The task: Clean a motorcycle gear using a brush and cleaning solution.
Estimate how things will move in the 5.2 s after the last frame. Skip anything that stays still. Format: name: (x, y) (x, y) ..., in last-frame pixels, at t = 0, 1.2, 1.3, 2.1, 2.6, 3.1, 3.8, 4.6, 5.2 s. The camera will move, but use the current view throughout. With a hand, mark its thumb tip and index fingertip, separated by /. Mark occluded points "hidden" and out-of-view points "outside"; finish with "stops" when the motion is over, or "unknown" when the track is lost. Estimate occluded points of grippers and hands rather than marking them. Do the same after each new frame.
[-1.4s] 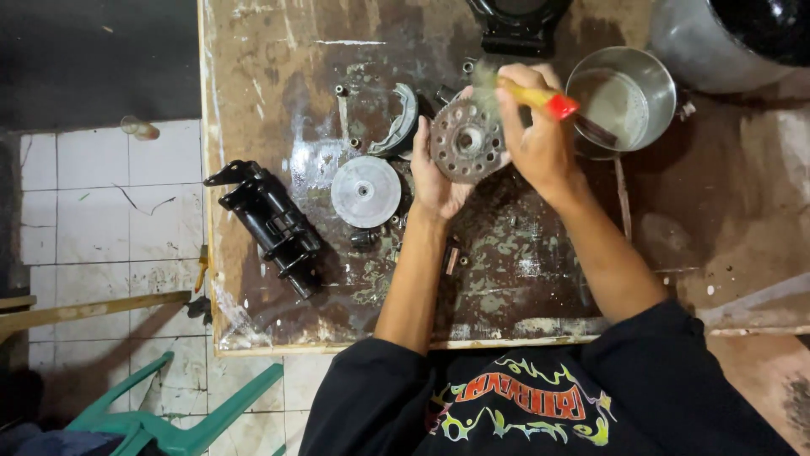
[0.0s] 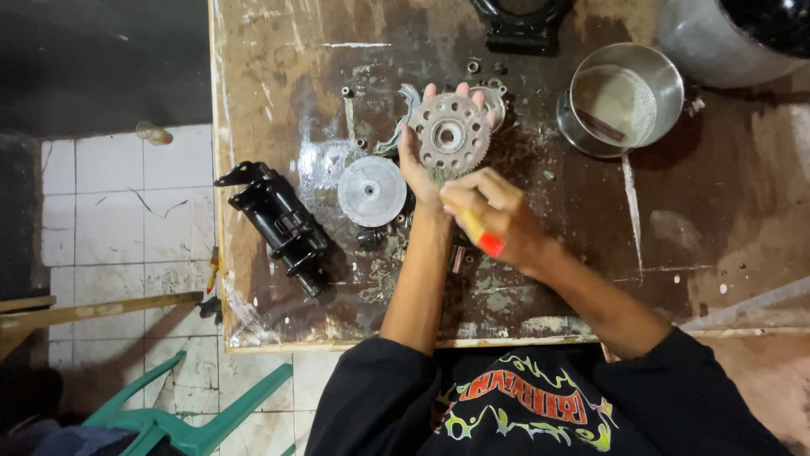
perforated metal gear: (448, 134) (471, 146) (472, 147) (450, 137) (445, 140) (449, 126) (462, 121) stops
yellow paintbrush with red tip: (467, 218) (528, 116) (529, 105) (490, 186) (548, 195) (520, 147) (472, 212) (534, 116) (503, 171)
left hand: (404, 123)/(433, 85) (398, 127)/(470, 98) (402, 125)/(474, 101) (377, 126)/(452, 86) (425, 121)/(439, 108) (426, 119)/(470, 99) (424, 129)/(469, 117) (424, 125)/(449, 108) (424, 123)/(454, 110)
right hand: (451, 206)/(448, 194) (481, 129)/(481, 110) (499, 95)/(505, 76) (455, 180)/(456, 162) (486, 171)/(493, 156) (481, 144)/(488, 123) (458, 179)/(461, 176) (489, 112)/(492, 98) (468, 151)/(473, 134)

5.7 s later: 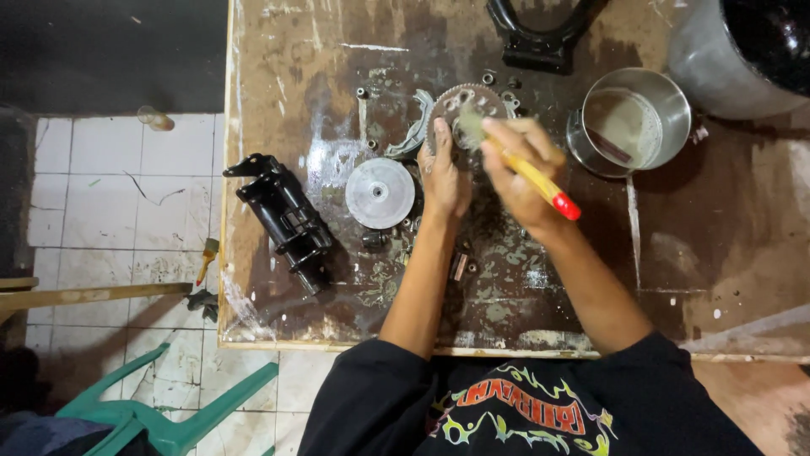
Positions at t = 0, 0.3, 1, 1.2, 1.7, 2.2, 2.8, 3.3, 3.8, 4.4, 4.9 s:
perforated metal gear: (468, 124) (459, 132) (467, 131) (472, 134) (474, 139) (469, 133) (474, 132) (477, 135) (482, 137) (492, 133) (471, 125)
yellow paintbrush with red tip: (521, 166) (575, 145) (567, 144) (566, 145) (518, 151) (498, 174) (542, 152) (508, 197) (447, 206) (456, 168) (475, 185)
left hand: (437, 121)/(462, 106) (452, 132)/(450, 112) (464, 133)/(461, 115) (477, 136)/(468, 113) (443, 138)/(467, 119) (424, 122)/(455, 88) (430, 121)/(461, 86) (433, 119)/(469, 85) (439, 128)/(472, 94) (438, 132)/(479, 117) (432, 122)/(461, 108)
right hand: (484, 146)/(487, 126) (542, 119)/(549, 96) (530, 124)/(537, 97) (526, 126)/(531, 99) (495, 139)/(495, 118) (469, 156)/(469, 138) (511, 133)/(514, 117) (479, 173)/(478, 159) (446, 184)/(437, 164) (444, 144)/(438, 126) (457, 174)/(453, 157)

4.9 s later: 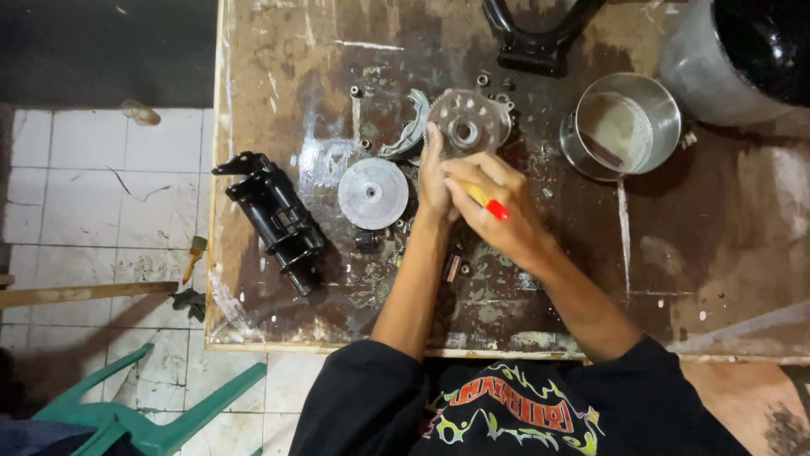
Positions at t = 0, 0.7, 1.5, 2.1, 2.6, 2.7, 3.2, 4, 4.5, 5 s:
perforated metal gear: (466, 129) (467, 133) (467, 153) (473, 164) (466, 162) (461, 151) (451, 169) (482, 163) (480, 164) (486, 168)
yellow paintbrush with red tip: (471, 190) (535, 167) (532, 142) (498, 143) (526, 172) (524, 188) (545, 171) (552, 125) (553, 133) (560, 131)
left hand: (427, 126)/(456, 112) (432, 125)/(451, 110) (433, 127)/(457, 140) (439, 126)/(461, 130) (424, 128)/(444, 159) (414, 130)/(445, 133) (435, 141)/(467, 136) (444, 132)/(488, 122) (444, 133)/(491, 123) (443, 130)/(499, 130)
right hand: (453, 180)/(449, 162) (496, 157)/(497, 142) (495, 131)/(498, 117) (464, 130)/(463, 127) (490, 163)/(493, 155) (481, 183)/(485, 174) (501, 164)/(496, 161) (516, 107)/(520, 111) (517, 113)/(524, 108) (503, 133)/(507, 134)

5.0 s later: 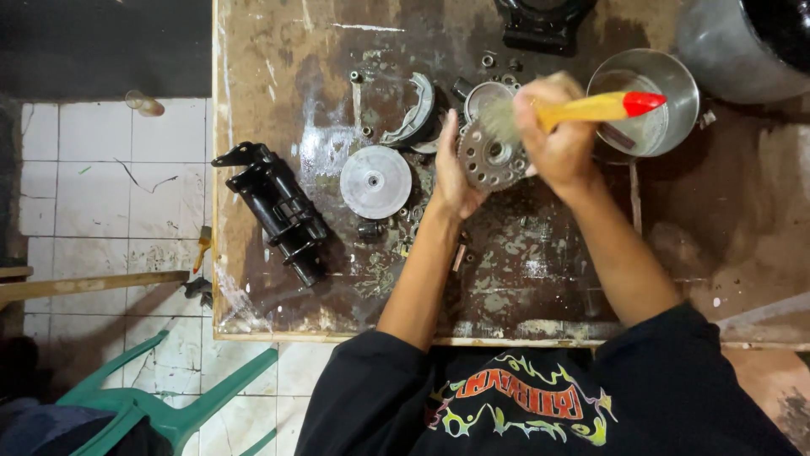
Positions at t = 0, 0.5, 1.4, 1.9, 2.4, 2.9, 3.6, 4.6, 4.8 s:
perforated metal gear: (494, 151) (458, 128) (471, 131) (470, 130) (468, 131) (474, 136) (475, 138) (472, 134) (468, 134)
yellow paintbrush with red tip: (572, 111) (633, 131) (666, 78) (655, 75) (745, 59) (542, 122) (499, 151) (539, 115) (495, 170)
left hand: (448, 112)/(507, 110) (418, 107)/(461, 78) (436, 109)/(480, 82) (433, 108)/(477, 82) (420, 108)/(473, 81) (434, 112)/(480, 92) (439, 109)/(488, 101) (428, 108)/(481, 89) (420, 110)/(475, 84)
right hand: (510, 115)/(514, 116) (583, 114)/(583, 114) (627, 91)/(635, 88) (618, 88)/(632, 84) (731, 44)/(731, 39) (491, 134)/(494, 116) (489, 116)/(488, 98) (504, 108)/(506, 92) (484, 135)/(484, 118)

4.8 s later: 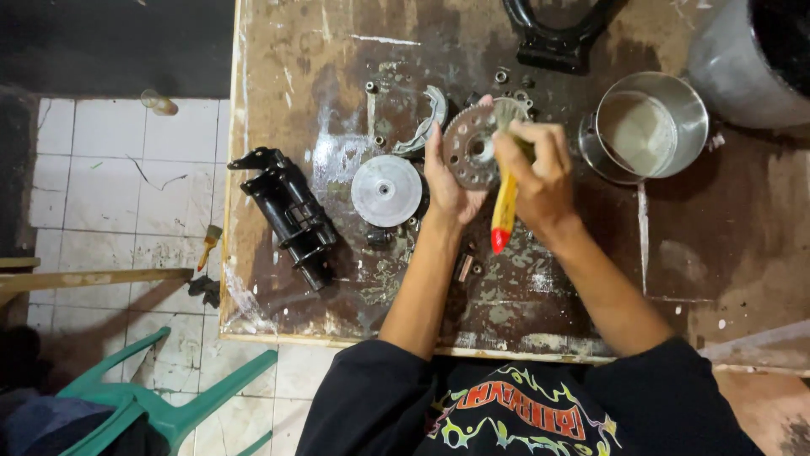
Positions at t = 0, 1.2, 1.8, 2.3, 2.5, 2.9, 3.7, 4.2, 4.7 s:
perforated metal gear: (480, 147) (470, 142) (471, 142) (470, 143) (477, 148) (487, 143) (486, 142) (504, 150) (500, 149)
yellow paintbrush with red tip: (506, 184) (468, 237) (463, 226) (470, 233) (532, 172) (484, 210) (536, 186) (525, 191) (542, 168)
left hand: (433, 122)/(489, 98) (430, 119)/(479, 96) (420, 125)/(474, 96) (418, 124)/(478, 97) (431, 124)/(488, 121) (415, 127)/(494, 106) (443, 124)/(493, 95) (454, 124)/(520, 107) (461, 119)/(503, 104)
right hand: (496, 149)/(497, 132) (451, 198)/(458, 194) (442, 197)/(441, 185) (442, 207)/(445, 194) (483, 151)/(485, 138) (449, 186)/(448, 173) (479, 174)/(481, 159) (482, 175)/(483, 161) (514, 141)/(518, 131)

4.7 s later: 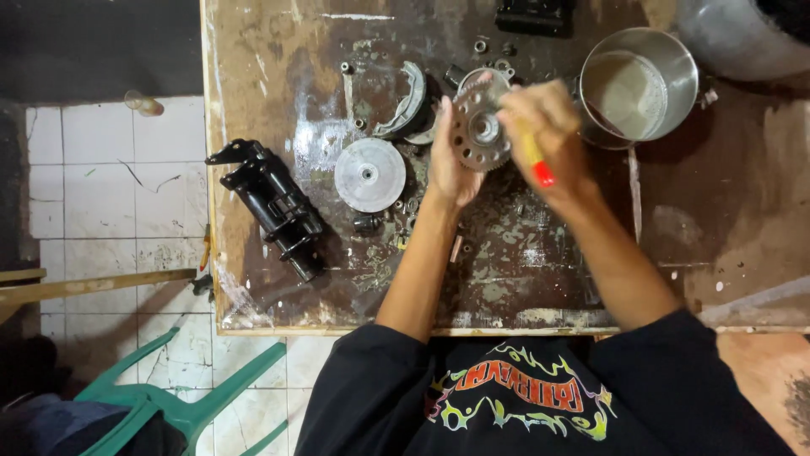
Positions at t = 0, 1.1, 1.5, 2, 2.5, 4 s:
yellow paintbrush with red tip: (528, 143) (508, 152) (546, 139) (576, 125) (642, 88) (482, 182)
left hand: (441, 99)/(486, 78) (425, 100)/(492, 89) (423, 101)/(493, 76) (462, 108)/(497, 94) (490, 124)/(488, 104) (418, 111)/(470, 104)
right hand: (497, 117)/(500, 106) (478, 130)/(483, 115) (492, 133)/(496, 116) (520, 103)/(519, 92) (614, 110)/(628, 106) (474, 134)/(470, 118)

